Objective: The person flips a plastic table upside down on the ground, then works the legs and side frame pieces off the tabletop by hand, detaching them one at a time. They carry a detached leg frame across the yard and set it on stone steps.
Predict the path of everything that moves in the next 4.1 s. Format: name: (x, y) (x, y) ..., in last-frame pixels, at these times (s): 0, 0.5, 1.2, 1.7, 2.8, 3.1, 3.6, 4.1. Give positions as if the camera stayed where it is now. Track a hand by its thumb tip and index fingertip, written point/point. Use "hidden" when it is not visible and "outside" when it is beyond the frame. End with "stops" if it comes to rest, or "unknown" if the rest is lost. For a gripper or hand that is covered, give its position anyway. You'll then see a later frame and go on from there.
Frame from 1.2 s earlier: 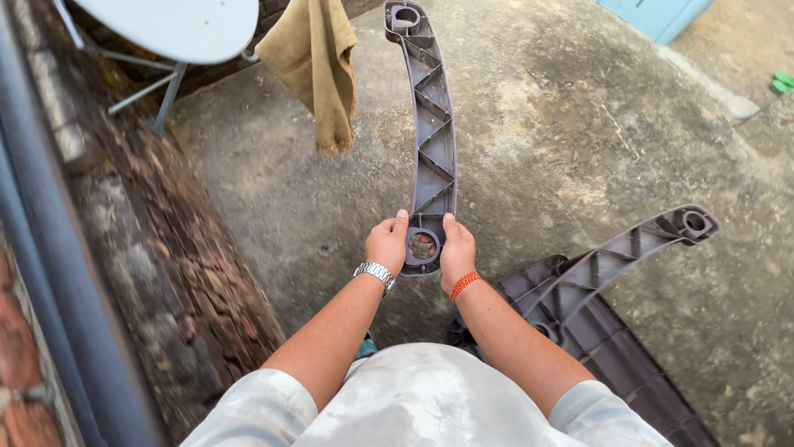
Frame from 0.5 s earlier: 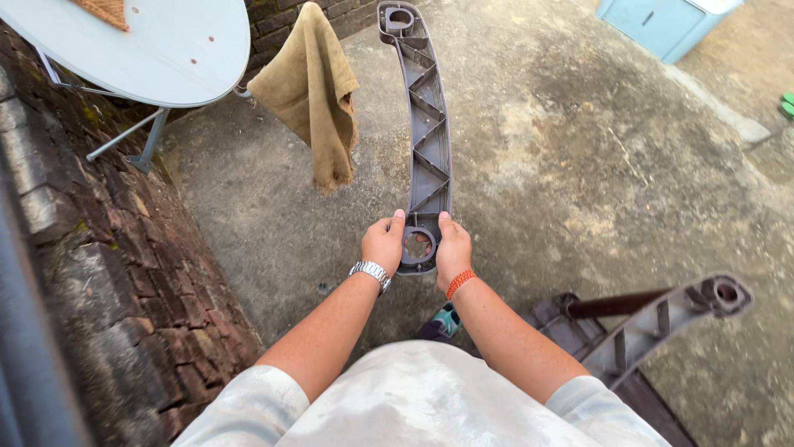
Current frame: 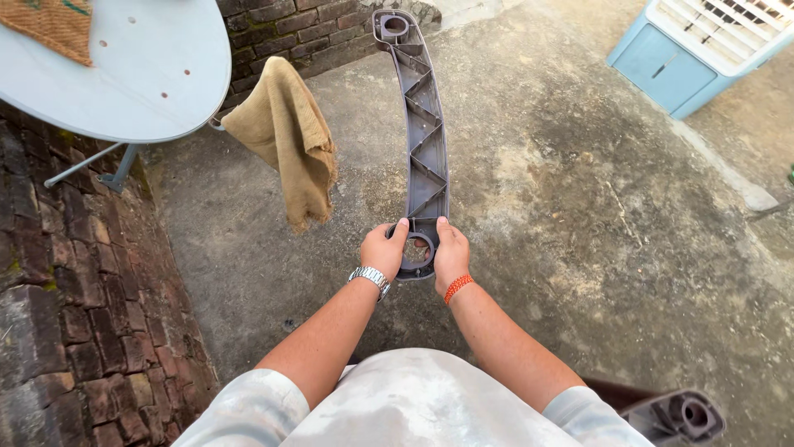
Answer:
dark curved plastic table leg frame: (426, 142) (446, 106) (423, 34) outside outside outside outside outside
left hand: (405, 221)/(404, 236) (425, 175)/(423, 192) (407, 99)/(408, 117) (416, 48)/(420, 66) outside/(344, 5) outside outside outside
right hand: (443, 218)/(425, 227) (461, 175)/(445, 184) (442, 93)/(430, 105) (447, 37)/(438, 51) outside outside outside outside

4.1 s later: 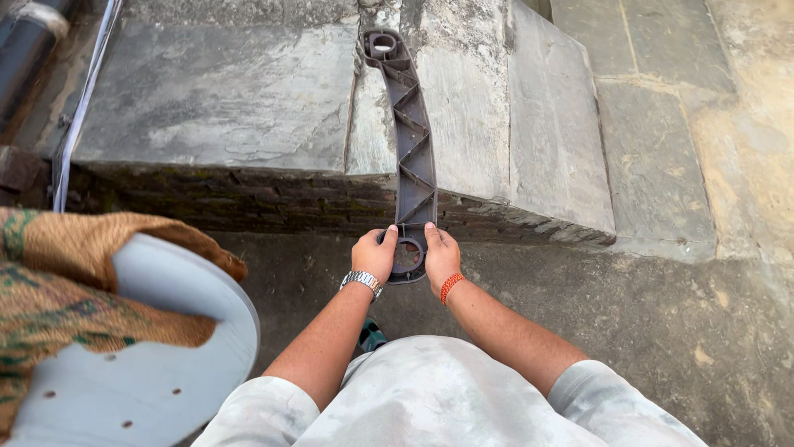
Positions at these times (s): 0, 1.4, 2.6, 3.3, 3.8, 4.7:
dark curved plastic table leg frame: (414, 153) (414, 41) (410, 73) (403, 81) (399, 79) (394, 41)
left hand: (393, 226)/(390, 237) (388, 107)/(390, 127) (394, 146)/(385, 156) (385, 174)/(370, 166) (375, 180)/(362, 155) (412, 122)/(412, 83)
right hand: (431, 224)/(417, 232) (426, 109)/(414, 121) (414, 149)/(421, 153) (403, 171)/(404, 162) (392, 171)/(405, 157) (421, 123)/(445, 102)

